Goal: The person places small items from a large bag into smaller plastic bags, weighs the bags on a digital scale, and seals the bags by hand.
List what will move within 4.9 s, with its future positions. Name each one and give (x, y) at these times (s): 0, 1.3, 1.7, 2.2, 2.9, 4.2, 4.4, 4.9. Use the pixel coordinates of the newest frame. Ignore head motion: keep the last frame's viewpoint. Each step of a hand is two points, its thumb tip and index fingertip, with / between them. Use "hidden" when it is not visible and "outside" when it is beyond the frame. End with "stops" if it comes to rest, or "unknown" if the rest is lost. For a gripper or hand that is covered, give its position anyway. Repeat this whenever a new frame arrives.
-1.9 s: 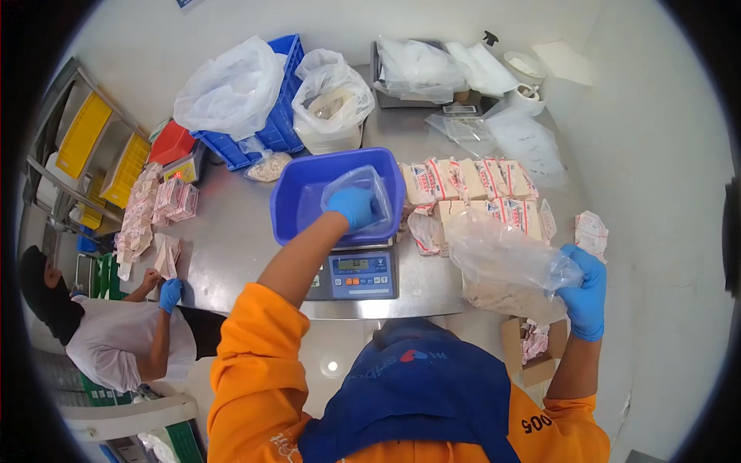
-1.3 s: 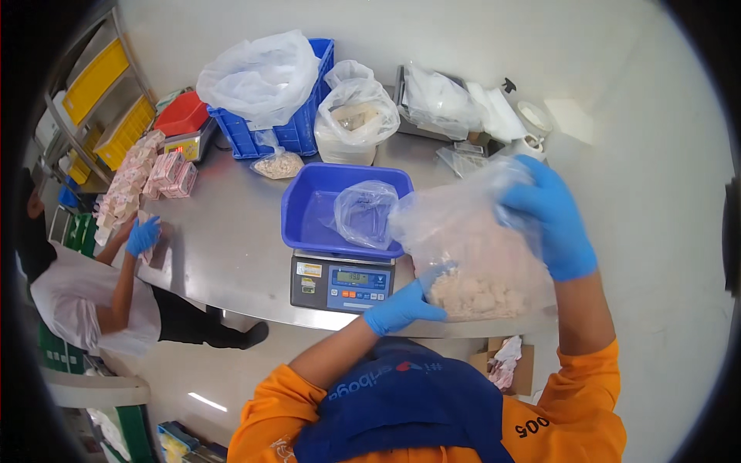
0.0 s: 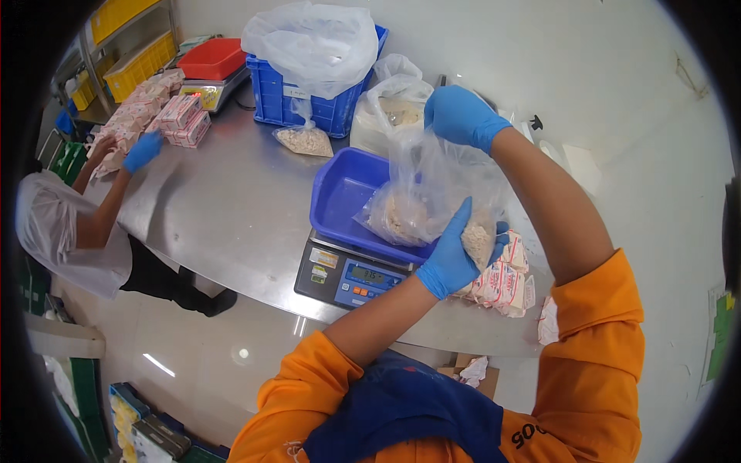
large clear plastic bag of beige crumbs: (454, 191) (429, 334) (411, 328) (430, 332) (442, 356) (420, 327) (426, 329) (428, 324)
left hand: (464, 200)/(499, 212) (422, 312)/(417, 293) (405, 326)/(402, 290) (421, 340)/(424, 317) (432, 324)/(434, 298) (402, 337)/(410, 299) (409, 330)/(409, 288) (440, 328)/(444, 286)
right hand: (437, 124)/(430, 122) (477, 255)/(476, 243) (387, 215)/(395, 207) (410, 195)/(408, 198) (446, 325)/(438, 321) (423, 218)/(418, 217) (447, 292)/(435, 284) (464, 336)/(458, 329)

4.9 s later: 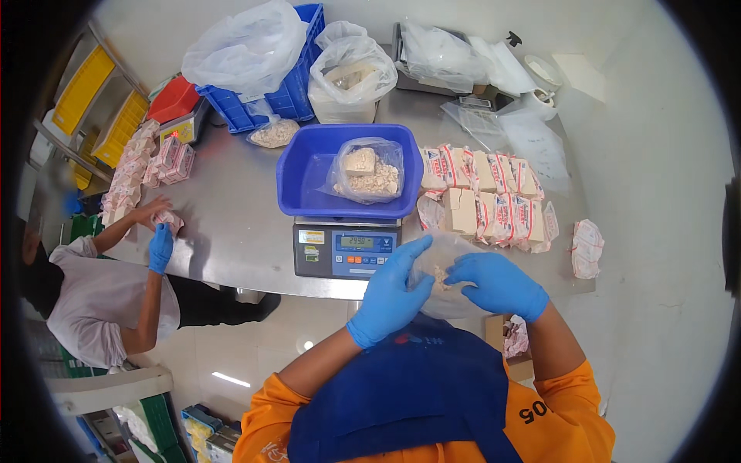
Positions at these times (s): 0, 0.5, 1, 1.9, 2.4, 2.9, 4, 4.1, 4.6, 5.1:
large clear plastic bag of beige crumbs: (446, 278) (463, 261) (475, 258) stops
small clear plastic bag: (367, 171) (367, 171) (366, 173) (207, 250) (215, 259) (204, 266) (210, 313) (194, 276) (235, 231) (241, 251)
left hand: (431, 284)/(425, 238) (395, 227)/(387, 198) (335, 177)/(321, 179) (164, 222)/(159, 203) (176, 261)/(169, 257) (146, 224)/(148, 206) (194, 278)/(195, 277) (169, 266)/(170, 265) (227, 255)/(232, 249) (234, 267)/(242, 253)
right hand: (464, 287)/(458, 281) (503, 268)/(505, 262) (397, 148)/(399, 141) (161, 212)/(143, 200) (213, 201)/(209, 201) (191, 226)/(192, 216) (247, 259)/(241, 258) (224, 323)/(212, 323) (233, 271)/(218, 243) (238, 251)/(224, 215)

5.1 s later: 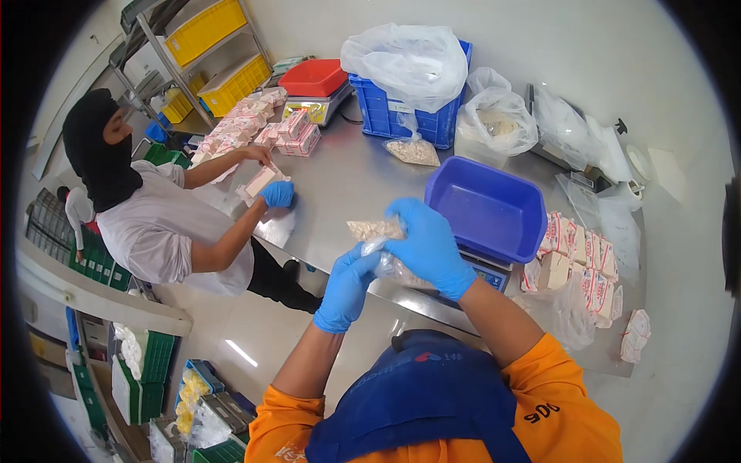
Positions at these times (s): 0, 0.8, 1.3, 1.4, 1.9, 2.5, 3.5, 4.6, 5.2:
small clear plastic bag: (382, 243) (377, 273) (384, 264) (384, 260) (400, 161) stops
small clear plastic bag: (580, 201) (580, 201) (580, 201) (580, 201) (580, 201) (580, 201) (550, 200) (442, 266) (478, 261)
left hand: (374, 255)/(384, 245) (339, 228)/(357, 234) (342, 226)/(356, 232) (340, 228)/(352, 233) (374, 146)/(376, 146) (366, 221)/(366, 212) (593, 238)/(591, 219) (424, 285)/(432, 266) (466, 276)/(484, 276)
right hand: (389, 242)/(388, 204) (402, 242)/(388, 245) (414, 251)/(404, 260) (417, 263)/(410, 263) (534, 283)/(526, 269) (614, 234)/(613, 235) (613, 262)/(619, 242) (480, 255)/(486, 257) (532, 252)/(530, 244)

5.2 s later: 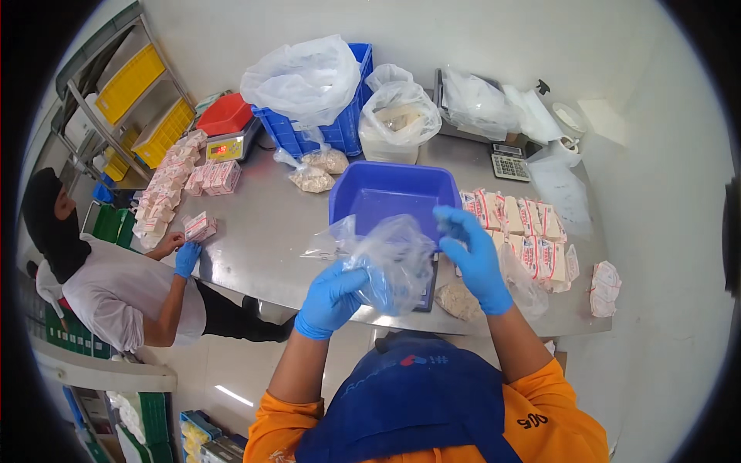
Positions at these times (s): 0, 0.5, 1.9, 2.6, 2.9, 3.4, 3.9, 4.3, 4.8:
small clear plastic bag: (382, 262) (428, 198) (423, 208) (423, 208) (423, 208) (423, 208) (423, 208) (423, 208) (398, 215)
beige block of yeast: (557, 262) (557, 262) (557, 262) (557, 262) (557, 262) (566, 281) (556, 275) (576, 279) (445, 197)
red and white paper wrapper: (570, 264) (570, 264) (570, 264) (570, 264) (563, 272) (575, 273) (566, 278) (572, 282) (572, 282)
left hand: (360, 281)/(382, 276) (395, 238)/(374, 198) (436, 255)/(440, 229) (485, 287)/(483, 269) (514, 285)/(513, 269) (557, 308)/(557, 297) (537, 318)/(536, 309) (539, 327)/(542, 313) (388, 231)/(383, 201)
right hand: (432, 240)/(430, 232) (485, 209)/(494, 206) (534, 237)/(534, 218) (562, 283)/(564, 283) (553, 290)/(556, 292) (570, 286)/(581, 279) (548, 284)/(580, 264) (587, 271)/(584, 264) (466, 189)/(451, 177)

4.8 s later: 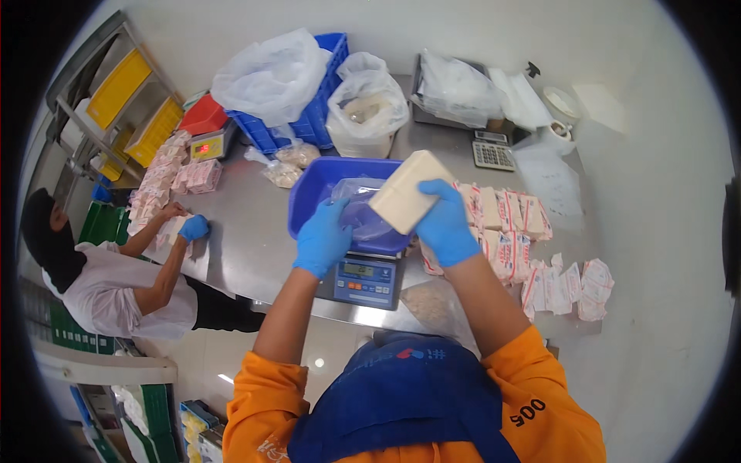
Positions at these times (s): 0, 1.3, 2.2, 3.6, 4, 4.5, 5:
large clear plastic bag of beige crumbs: (440, 310) (440, 310) (428, 324) (422, 308) (427, 299) (431, 311) (411, 319)
beige block of yeast: (410, 191) (366, 196) (353, 202) stops
left hand: (347, 228)/(342, 198) (341, 213)/(325, 189) (408, 309)/(421, 284) (407, 312)/(405, 275) (414, 298)/(408, 262) (408, 320)/(414, 289) (370, 322)/(369, 288)
right hand: (423, 185)/(412, 171) (367, 188)/(369, 158) (441, 315)/(437, 299) (371, 155)/(370, 165) (427, 293)/(430, 285) (406, 241)/(409, 238) (378, 196)/(379, 195)

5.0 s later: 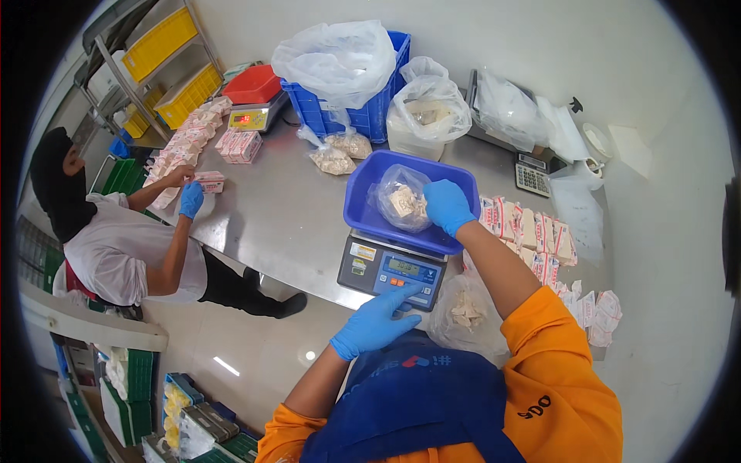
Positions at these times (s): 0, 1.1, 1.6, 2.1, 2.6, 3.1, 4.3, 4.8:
small clear plastic bag: (403, 198) (393, 153) (275, 226) (232, 263) (323, 296) (256, 213) (336, 329) (339, 302)
beige block of yeast: (402, 201) (404, 177) (284, 257) (260, 308) (263, 250) (270, 196) hidden hidden
left hand: (418, 320)/(419, 286) (342, 142)/(345, 146) (219, 225)/(219, 204) (156, 218)/(174, 198) (336, 300)/(341, 289) (241, 249)/(242, 246) (306, 271)/(319, 269) (331, 293)/(327, 294)
right hand: (430, 199)/(430, 198) (429, 127)/(426, 126) (299, 160)/(281, 153) (204, 230)/(228, 200) (249, 233)/(259, 213) (287, 323)/(271, 315) (319, 292)/(322, 278) (431, 240)/(430, 234)

